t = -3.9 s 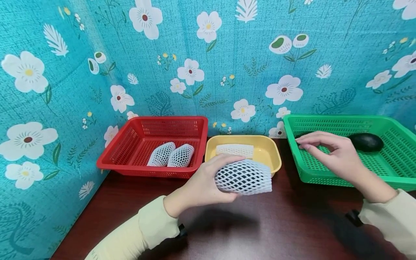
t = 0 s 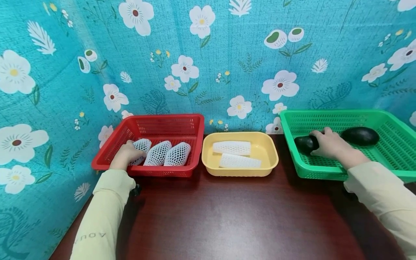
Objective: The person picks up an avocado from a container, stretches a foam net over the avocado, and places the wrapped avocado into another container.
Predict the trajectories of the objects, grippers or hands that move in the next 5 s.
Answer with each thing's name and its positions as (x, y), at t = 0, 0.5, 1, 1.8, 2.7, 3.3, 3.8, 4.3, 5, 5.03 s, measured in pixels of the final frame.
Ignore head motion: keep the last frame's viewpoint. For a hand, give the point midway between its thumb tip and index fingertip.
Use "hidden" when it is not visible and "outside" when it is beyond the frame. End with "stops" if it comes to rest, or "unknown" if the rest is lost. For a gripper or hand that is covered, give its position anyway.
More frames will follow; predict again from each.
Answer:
avocado wrapped in white foam net: (140, 149) (141, 152) (141, 153) (138, 153) (135, 157) stops
dark green avocado: (307, 144) (307, 148) (305, 149) (307, 150) (313, 148) (318, 145) (321, 143) (311, 150) (291, 163) (290, 164)
left hand: (141, 152) (141, 154) (141, 153) (141, 152) (140, 144) (148, 140) (160, 136) (176, 138) (195, 140) (196, 140)
right hand: (316, 144) (313, 148) (308, 149) (308, 152) (311, 150) (316, 146) (317, 144) (306, 151) (286, 165) (285, 165)

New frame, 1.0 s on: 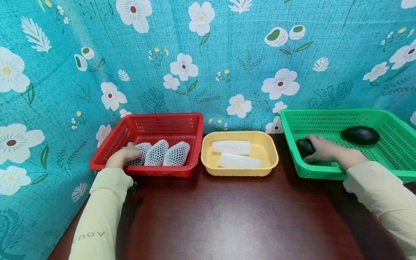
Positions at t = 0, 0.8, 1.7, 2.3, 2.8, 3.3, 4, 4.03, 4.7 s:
dark green avocado: (306, 148) (307, 150) (313, 148) (319, 145) (322, 143) (312, 149) (292, 163) (291, 164) (274, 176)
left hand: (139, 153) (139, 151) (139, 143) (147, 139) (159, 136) (174, 138) (194, 140) (195, 140) (217, 143)
right hand: (308, 149) (308, 152) (311, 150) (316, 145) (318, 144) (307, 150) (286, 165) (285, 165) (270, 177)

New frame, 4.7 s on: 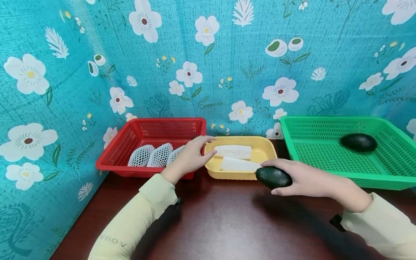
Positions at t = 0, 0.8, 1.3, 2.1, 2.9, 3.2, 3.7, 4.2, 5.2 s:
dark green avocado: (274, 178) (261, 192) (255, 199) (251, 200) (251, 199) (251, 198) stops
white foam net sleeve: (241, 165) (241, 165) (241, 165) (245, 166) (245, 165) (245, 165) (248, 162) (249, 157) (246, 153)
left hand: (220, 146) (240, 153) (243, 158) (242, 162) (240, 164) (239, 167) (240, 158) (242, 154) (240, 154)
right hand: (270, 179) (257, 195) (252, 202) (248, 202) (249, 200) (250, 198) (251, 195) (252, 194) (260, 185)

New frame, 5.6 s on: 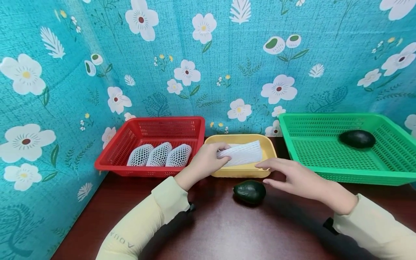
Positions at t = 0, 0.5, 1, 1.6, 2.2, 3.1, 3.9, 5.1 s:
white foam net sleeve: (240, 154) (238, 161) (238, 170) (235, 177) (234, 181) (234, 183) (230, 189) (235, 188)
left hand: (236, 156) (234, 162) (236, 172) (240, 174) (240, 176) (234, 174) (240, 182) (240, 183)
right hand: (265, 176) (269, 168) (266, 174) (259, 180) (257, 182) (258, 186) (251, 182) (253, 186)

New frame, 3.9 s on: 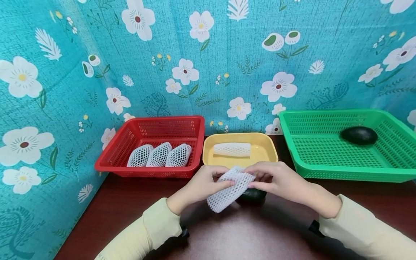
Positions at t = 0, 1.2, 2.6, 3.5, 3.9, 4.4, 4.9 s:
white foam net sleeve: (230, 188) (235, 188) (228, 187) (226, 177) (218, 175) (209, 177) (208, 180)
left hand: (240, 182) (240, 182) (230, 183) (234, 181) (223, 177) (212, 182) (211, 185)
right hand: (250, 182) (252, 186) (251, 191) (246, 181) (249, 175) (250, 178) (253, 187)

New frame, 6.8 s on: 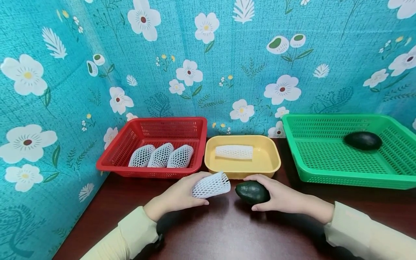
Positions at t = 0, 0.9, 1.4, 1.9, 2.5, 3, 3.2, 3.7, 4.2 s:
dark green avocado: (252, 192) (257, 187) (257, 186) (258, 186) (259, 184) (258, 185) (257, 185) (253, 185) (249, 186)
white foam net sleeve: (211, 186) (219, 186) (224, 187) (231, 187) (234, 185) stops
left hand: (215, 190) (221, 190) (227, 189) (233, 189) (238, 187) (241, 186) (240, 186) (241, 187) (243, 188)
right hand: (251, 194) (254, 189) stops

